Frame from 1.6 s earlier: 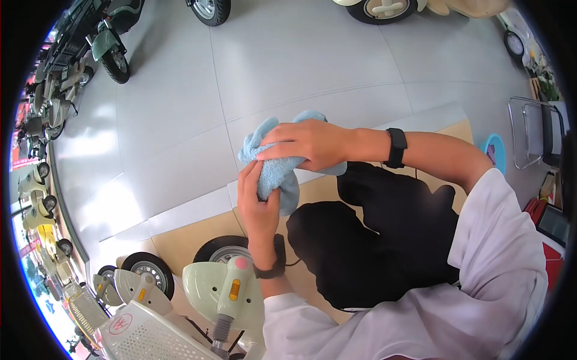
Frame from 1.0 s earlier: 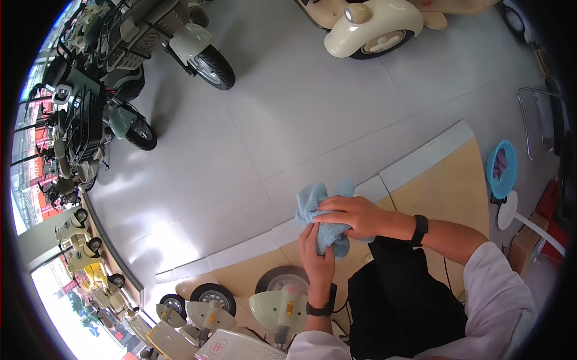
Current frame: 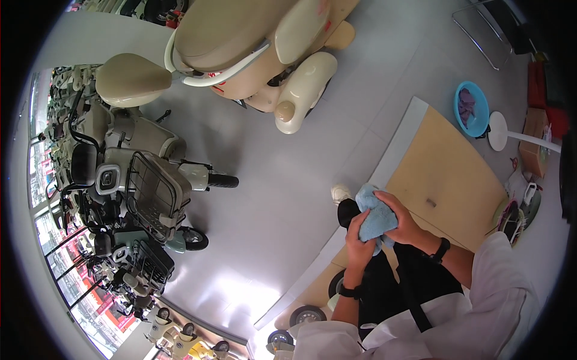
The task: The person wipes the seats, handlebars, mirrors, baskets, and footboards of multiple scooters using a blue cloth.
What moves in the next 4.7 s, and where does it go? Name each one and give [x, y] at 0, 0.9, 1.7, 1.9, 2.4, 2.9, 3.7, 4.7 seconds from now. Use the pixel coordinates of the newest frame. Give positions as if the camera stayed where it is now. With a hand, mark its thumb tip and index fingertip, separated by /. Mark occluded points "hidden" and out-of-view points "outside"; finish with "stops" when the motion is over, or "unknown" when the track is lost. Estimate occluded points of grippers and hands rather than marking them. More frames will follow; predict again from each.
light blue cleaning cloth: [376, 217] outside [234, 5] [242, 4] outside outside outside outside
left hand: [374, 230]/[367, 208] [269, 1]/outside [240, 25]/[226, 13] [247, 23]/[234, 12] [275, 10]/[259, 0] outside outside outside
right hand: [381, 228]/[377, 196] outside [247, 15]/[233, 1] [256, 15]/[248, 2] outside outside outside outside

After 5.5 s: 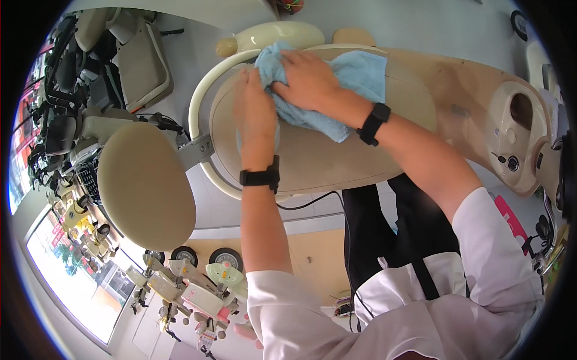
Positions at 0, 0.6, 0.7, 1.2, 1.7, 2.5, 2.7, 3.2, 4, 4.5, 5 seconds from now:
light blue cleaning cloth: [298, 92] [275, 105] [306, 106] [407, 130] [316, 145] [332, 158] [295, 151] [380, 131] [331, 127] [346, 161] [334, 133]
left hand: [260, 89]/[256, 70] [253, 116]/[233, 100] [289, 101]/[274, 80] [424, 141]/[427, 119] [289, 169]/[278, 151] [331, 183]/[315, 163] [279, 179]/[256, 167] [389, 146]/[386, 119] [317, 131]/[312, 105] [333, 182]/[336, 166] [323, 142]/[322, 114]
right hand: [274, 83]/[280, 60] [267, 111]/[258, 92] [306, 97]/[299, 79] [426, 142]/[432, 117] [301, 168]/[289, 142] [333, 174]/[327, 152] [278, 173]/[266, 155] [396, 142]/[393, 118] [330, 125]/[322, 105] [344, 191]/[341, 162] [338, 139]/[331, 115]

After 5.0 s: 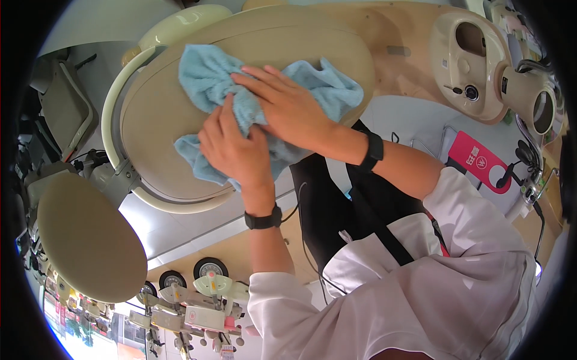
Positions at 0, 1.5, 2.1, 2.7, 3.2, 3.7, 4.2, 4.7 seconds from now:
light blue cleaning cloth: [252, 111] [299, 128] [275, 156] [78, 293] [105, 241] [84, 223] [94, 183] [88, 201]
left hand: [243, 125]/[232, 94] [299, 153]/[300, 128] [275, 188]/[257, 169] [106, 301]/[75, 306] [118, 260]/[104, 237] [88, 246]/[83, 220] [61, 163]/[84, 138] [66, 189]/[85, 157]
right hand: [259, 116]/[243, 91] [316, 140]/[310, 124] [287, 169]/[271, 159] [113, 296]/[72, 290] [130, 269]/[116, 228] [105, 253]/[106, 205] [61, 177]/[89, 122] [66, 215]/[81, 169]

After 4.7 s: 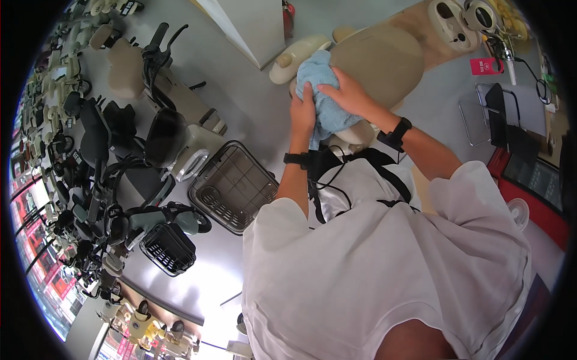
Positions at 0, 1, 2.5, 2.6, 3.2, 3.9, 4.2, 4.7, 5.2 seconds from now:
light blue cleaning cloth: [322, 94] [334, 137] [377, 141] [377, 141] [362, 81] [394, 61] [407, 57] [401, 71] [395, 115]
left hand: [306, 83]/[303, 83] [341, 154]/[333, 144] [373, 146]/[369, 144] [379, 146]/[372, 142] [363, 102]/[356, 90] [404, 68]/[399, 57] [420, 66]/[415, 54] [410, 86]/[406, 76] [396, 127]/[397, 117]
right hand: [320, 85]/[329, 69] [357, 157]/[354, 131] [386, 146]/[380, 133] [390, 145]/[384, 131] [366, 103]/[362, 87] [406, 69]/[405, 62] [419, 65]/[417, 57] [409, 85]/[408, 75] [395, 127]/[398, 115]

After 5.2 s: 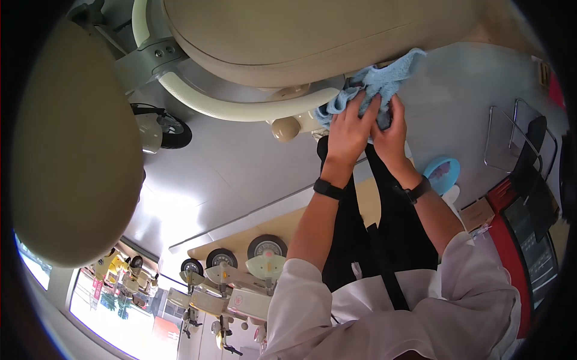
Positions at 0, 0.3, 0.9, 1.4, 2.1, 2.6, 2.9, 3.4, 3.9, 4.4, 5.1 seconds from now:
light blue cleaning cloth: [371, 90] [316, 116] [338, 112] [329, 109] [335, 104] [327, 102] [283, 132] [285, 151] [286, 168] [318, 104] [326, 154]
left hand: [365, 116]/[373, 96] [289, 134]/[290, 117] [331, 75]/[321, 72] [285, 106]/[280, 106] [344, 118]/[341, 102] [309, 129]/[305, 115] [275, 148]/[265, 140] [260, 145]/[264, 138] [264, 144]/[269, 137] [321, 109]/[306, 96] [321, 152]/[314, 143]
right hand: [364, 114]/[378, 92] [298, 135]/[295, 114] [326, 89]/[332, 79] [290, 114]/[294, 102] [347, 119]/[347, 99] [320, 129]/[316, 111] [293, 157]/[284, 142] [261, 144]/[260, 138] [262, 139]/[265, 128] [329, 122]/[329, 98] [332, 155]/[330, 137]

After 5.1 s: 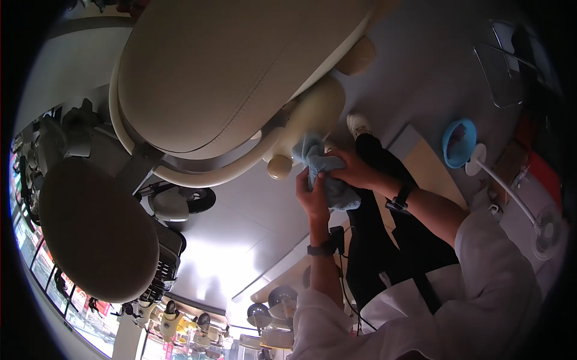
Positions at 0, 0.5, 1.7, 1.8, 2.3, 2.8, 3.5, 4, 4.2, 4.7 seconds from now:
light blue cleaning cloth: [325, 171] [408, 234] hidden hidden hidden hidden hidden hidden hidden hidden
left hand: [319, 171]/[312, 165] [414, 256]/[387, 199] unknown
right hand: [330, 170]/[323, 154] [408, 227]/[399, 196] unknown

